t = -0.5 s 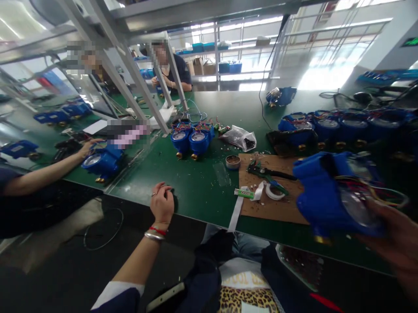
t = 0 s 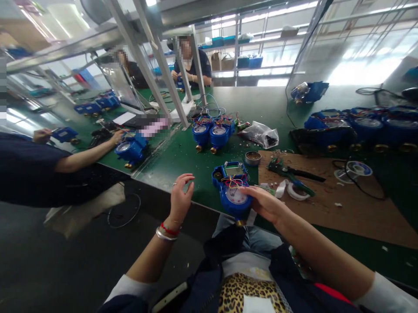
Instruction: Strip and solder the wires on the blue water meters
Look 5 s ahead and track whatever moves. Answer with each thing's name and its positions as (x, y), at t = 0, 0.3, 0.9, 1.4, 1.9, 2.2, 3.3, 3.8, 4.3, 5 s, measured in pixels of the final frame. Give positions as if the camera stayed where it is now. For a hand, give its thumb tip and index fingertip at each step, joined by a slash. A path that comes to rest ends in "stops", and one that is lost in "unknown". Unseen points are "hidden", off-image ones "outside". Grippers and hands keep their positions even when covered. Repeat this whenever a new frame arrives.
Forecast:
green and black wire stripper: (289, 171) (289, 171) (289, 171) (289, 171) (289, 171) (289, 171) (283, 169) (275, 181) (260, 204) (255, 202)
left hand: (193, 183)/(195, 179) (230, 181)/(235, 175) (232, 174)/(232, 177) (228, 180)/(229, 183) (227, 181)/(229, 184) (228, 182)/(229, 185) (231, 184)/(231, 185) (230, 181)/(230, 185) (229, 180)/(229, 184) (227, 182)/(226, 185)
right hand: (239, 190)/(236, 191) (238, 189)/(233, 189) (238, 188)/(233, 187) (246, 191)/(244, 180) (239, 191)/(237, 191) (245, 189)/(241, 188) (285, 178)/(294, 164) unknown

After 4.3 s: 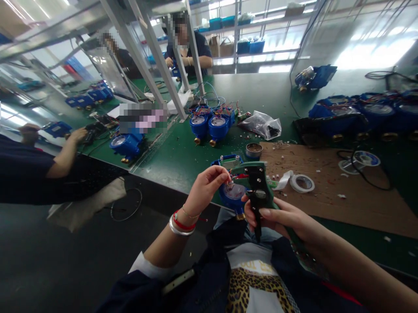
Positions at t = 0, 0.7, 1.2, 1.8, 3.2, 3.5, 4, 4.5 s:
green and black wire stripper: (263, 198) (256, 196) (270, 195) (258, 196) (275, 196) (279, 197) (282, 198) (277, 197)
left hand: (229, 174)/(229, 178) (227, 176)/(226, 179) (228, 176)/(228, 179) (229, 177)/(228, 180) (234, 187)/(234, 185) (234, 187)/(238, 188) (233, 180)/(233, 183) (233, 174)/(233, 172)
right hand: (261, 211)/(245, 202) (249, 206)/(248, 208) (266, 209)/(253, 202) (252, 209)/(246, 209) (269, 212)/(259, 207) (270, 212)/(261, 206) (275, 213)/(263, 205) (270, 214)/(258, 205)

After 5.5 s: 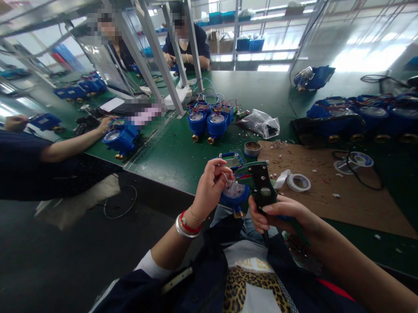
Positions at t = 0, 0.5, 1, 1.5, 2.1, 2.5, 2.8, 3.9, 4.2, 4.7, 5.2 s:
green and black wire stripper: (265, 193) (260, 191) (259, 192) (259, 193) (274, 192) (288, 163) (284, 159) (291, 162) stops
small black heat-shrink sleeve: hidden hidden hidden hidden hidden hidden hidden hidden (271, 122) (232, 164) (229, 167)
left hand: (228, 174)/(225, 165) (228, 175)/(226, 167) (228, 176)/(226, 168) (228, 175)/(226, 168) (230, 175)/(228, 165) (226, 178)/(227, 167) (226, 176)/(227, 176) (226, 165)/(225, 168) (224, 163)/(224, 167) (225, 169)/(224, 171) (222, 169)/(223, 172)
right hand: (265, 209)/(255, 210) (259, 207)/(252, 209) (256, 208)/(254, 211) (253, 209)/(255, 212) (266, 206)/(258, 203) (283, 170)/(290, 165) (281, 165)/(285, 156) (267, 128)/(271, 131) (273, 122)/(273, 125) (237, 162)/(238, 161) (234, 162)/(233, 162)

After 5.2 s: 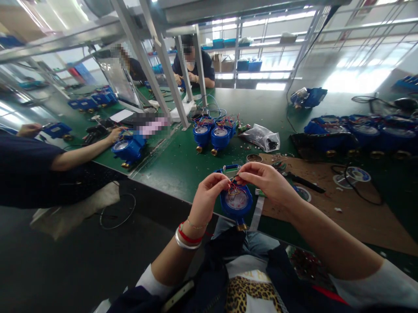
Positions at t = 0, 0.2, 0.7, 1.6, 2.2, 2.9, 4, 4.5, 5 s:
round flux tin: (254, 158) (254, 158) (254, 158) (254, 158) (254, 158) (254, 158) (258, 156) (243, 176) (260, 155)
left hand: (229, 181)/(229, 184) (229, 182)/(229, 184) (233, 181)/(231, 181) (234, 189)/(233, 177) (234, 188)/(234, 180) (233, 183)/(234, 180) (233, 178)/(233, 179) (237, 179)/(237, 180) (231, 180)/(231, 184)
right hand: (240, 174)/(239, 175) (239, 174)/(238, 175) (236, 177)/(237, 177) (239, 184)/(238, 185) (237, 182)/(237, 185) (241, 175)/(243, 180) (253, 168)/(261, 138) (249, 184)/(240, 165) (255, 166)/(263, 145)

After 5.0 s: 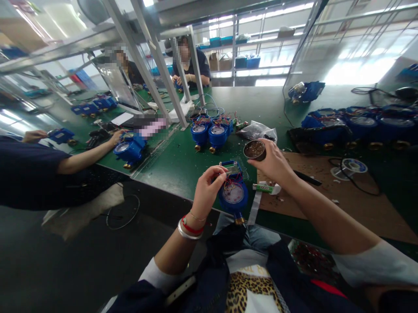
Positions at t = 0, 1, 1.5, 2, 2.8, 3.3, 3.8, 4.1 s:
blue water meter: (233, 190) (231, 188) (232, 188) (235, 188) (238, 182) stops
round flux tin: (255, 150) (247, 157) stops
right hand: (250, 162)/(258, 140) (234, 185)/(232, 186) (238, 187)/(232, 181) (242, 197)/(245, 179) (276, 166)/(268, 160) unknown

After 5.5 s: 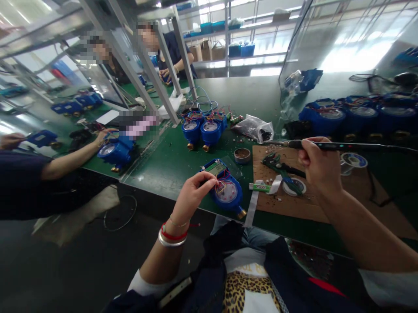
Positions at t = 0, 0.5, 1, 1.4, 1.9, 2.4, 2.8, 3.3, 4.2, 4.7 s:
black soldering iron: (313, 145) (304, 170) (300, 177) (293, 182) (289, 183) (288, 184) (290, 183) (303, 181) (356, 114) hidden
right hand: (303, 144)/(307, 145) (287, 167)/(289, 167) (277, 175)/(279, 176) (271, 180)/(272, 179) (264, 183)/(266, 181) (263, 182)/(266, 181) (267, 181)/(269, 179) (281, 178)/(282, 177) (338, 113)/(335, 123) (281, 128)/(279, 137)

